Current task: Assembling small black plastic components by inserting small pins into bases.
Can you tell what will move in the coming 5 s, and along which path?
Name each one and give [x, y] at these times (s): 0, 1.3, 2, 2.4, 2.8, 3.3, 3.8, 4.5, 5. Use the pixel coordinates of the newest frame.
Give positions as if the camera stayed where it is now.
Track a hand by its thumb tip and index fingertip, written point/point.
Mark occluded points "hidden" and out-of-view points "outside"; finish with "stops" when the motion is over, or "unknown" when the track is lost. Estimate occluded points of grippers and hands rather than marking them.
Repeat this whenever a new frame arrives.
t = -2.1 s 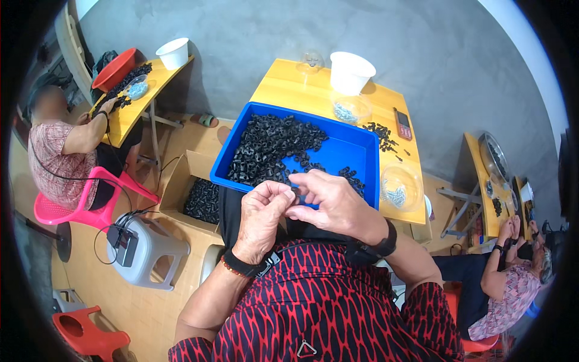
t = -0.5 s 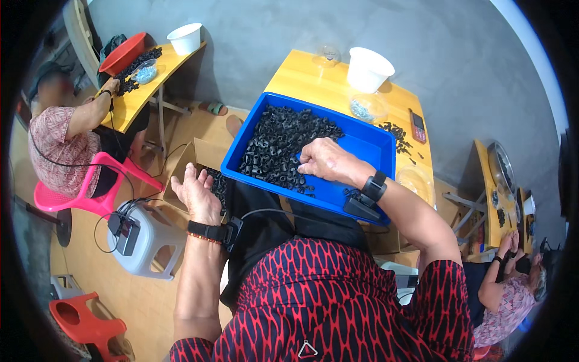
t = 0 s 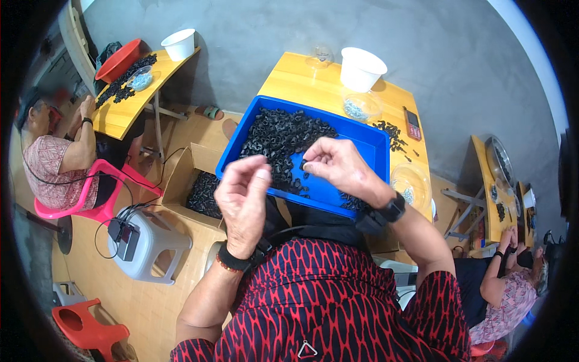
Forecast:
black plastic base: [303, 166] [295, 191] [298, 192] [301, 193] [313, 198] [320, 204] [318, 202] [249, 163] [273, 171]
small silver metal pin: hidden hidden hidden [384, 186] [344, 195] [325, 201] hidden hidden hidden
left hand: [263, 170]/[259, 159] [295, 195]/[292, 186] [298, 195]/[294, 188] [299, 195]/[297, 187] [312, 202]/[306, 196] [319, 208]/[315, 200] [316, 204]/[313, 198] [247, 166]/[244, 158] [271, 174]/[269, 165]
right hand: [308, 169]/[309, 162] [396, 186]/[393, 183] [399, 186]/[398, 182] [390, 191]/[393, 189] [354, 201]/[355, 196] [339, 208]/[336, 200] [334, 208]/[332, 204] [323, 173]/[319, 168] [311, 175]/[310, 171]

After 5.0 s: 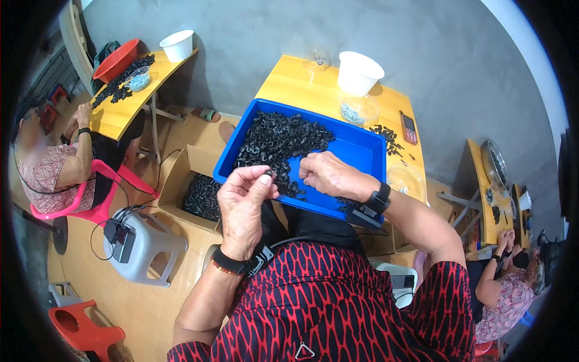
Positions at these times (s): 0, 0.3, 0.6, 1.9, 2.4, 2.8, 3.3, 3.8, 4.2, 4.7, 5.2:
black plastic base: [270, 174] [297, 190] [296, 187] hidden [299, 193] [302, 189] [306, 196] [308, 199] [309, 202] hidden hidden
left hand: [267, 177]/[265, 168] [295, 192]/[295, 185] [295, 192]/[295, 185] [296, 195]/[297, 188] [292, 193]/[294, 191] [296, 193]/[299, 191] [305, 203]/[305, 199] [307, 209]/[304, 207] stops
right hand: [307, 178]/[306, 174] [308, 182]/[304, 179] [307, 186]/[300, 180] [307, 195]/[301, 186] [299, 210]/[296, 180] [300, 207]/[309, 193] [308, 211]/[307, 189] [309, 219]/[315, 206] [306, 218]/[311, 203] [309, 220]/[314, 200] [306, 216]/[316, 201]

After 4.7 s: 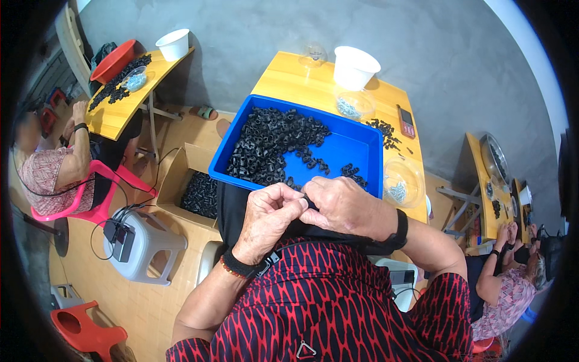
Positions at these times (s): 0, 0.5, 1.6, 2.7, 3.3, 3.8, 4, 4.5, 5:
left hand: [302, 204]/[302, 203] [301, 202]/[302, 205] [301, 197]/[303, 195] [293, 191]/[296, 186] [294, 194]/[295, 185] stops
right hand: [304, 216]/[309, 195] [301, 212]/[311, 196] [301, 211]/[305, 185] [301, 187]/[288, 177] [309, 184]/[306, 178] [310, 189]/[304, 184] [312, 188]/[306, 184] [311, 187]/[310, 183] [307, 195]/[304, 189]

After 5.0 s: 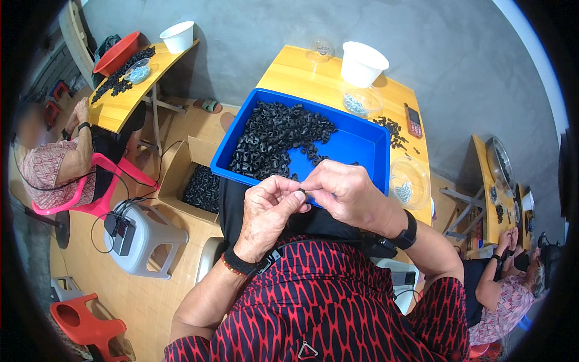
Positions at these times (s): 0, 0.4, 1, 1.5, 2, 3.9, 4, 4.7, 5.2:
black plastic base: [304, 189] [304, 190] [303, 191] [301, 188] [301, 187] [269, 175] [267, 175] [265, 183] [266, 182]
left hand: [300, 194]/[302, 187] [298, 192]/[299, 185] [304, 196]/[303, 194] [302, 194]/[300, 194] [297, 193]/[298, 192] [268, 176]/[269, 170] [266, 176]/[267, 169] [263, 185]/[262, 179] [263, 185]/[263, 179]
right hand: [312, 194]/[309, 188] [303, 207]/[303, 180] [305, 204]/[306, 185] [301, 201]/[303, 183] [297, 201]/[292, 176] [328, 167]/[321, 159] [329, 173]/[323, 166] [322, 161]/[320, 159] [324, 164]/[328, 163]

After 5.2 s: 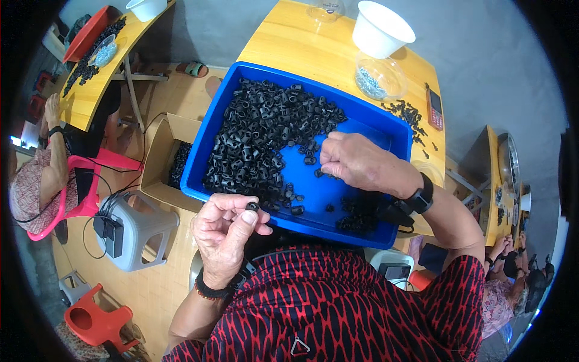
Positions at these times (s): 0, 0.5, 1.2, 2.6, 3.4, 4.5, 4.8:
black plastic base: [252, 207] [274, 193] [277, 188] [284, 194] [280, 193] [287, 197] [286, 196]
left hand: [250, 212]/[249, 203] [273, 200]/[274, 187] [275, 197]/[274, 185] [281, 199]/[281, 194] [283, 201]/[280, 193] [288, 207]/[284, 198] [285, 206]/[283, 200]
right hand: [328, 167]/[333, 165] [300, 164]/[289, 166] [288, 180]/[284, 170] [289, 215]/[297, 195] [286, 208]/[285, 182] [283, 212]/[296, 194] [285, 212]/[293, 193]

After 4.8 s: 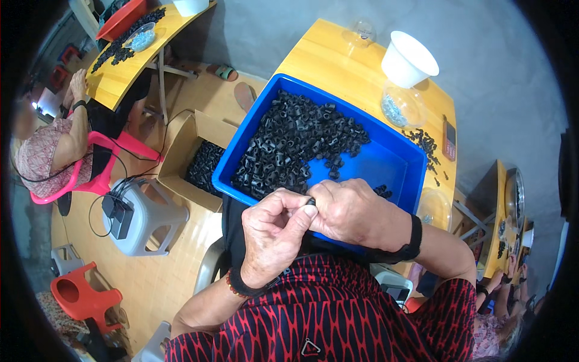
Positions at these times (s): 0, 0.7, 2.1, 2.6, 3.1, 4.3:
black plastic base: [311, 202] [162, 170] hidden hidden hidden hidden
black plastic base: hidden hidden [328, 213] [346, 223] [343, 201] [337, 197]
left hand: [311, 211]/[310, 205] [162, 172]/[162, 171] [305, 220]/[296, 196] [340, 228]/[331, 201] [345, 206]/[338, 194] [339, 201]/[333, 192]
right hand: [308, 217]/[318, 201] [309, 202]/[303, 192] [334, 222]/[331, 211] [357, 233]/[361, 223] [422, 209]/[422, 206] [435, 207]/[435, 207]

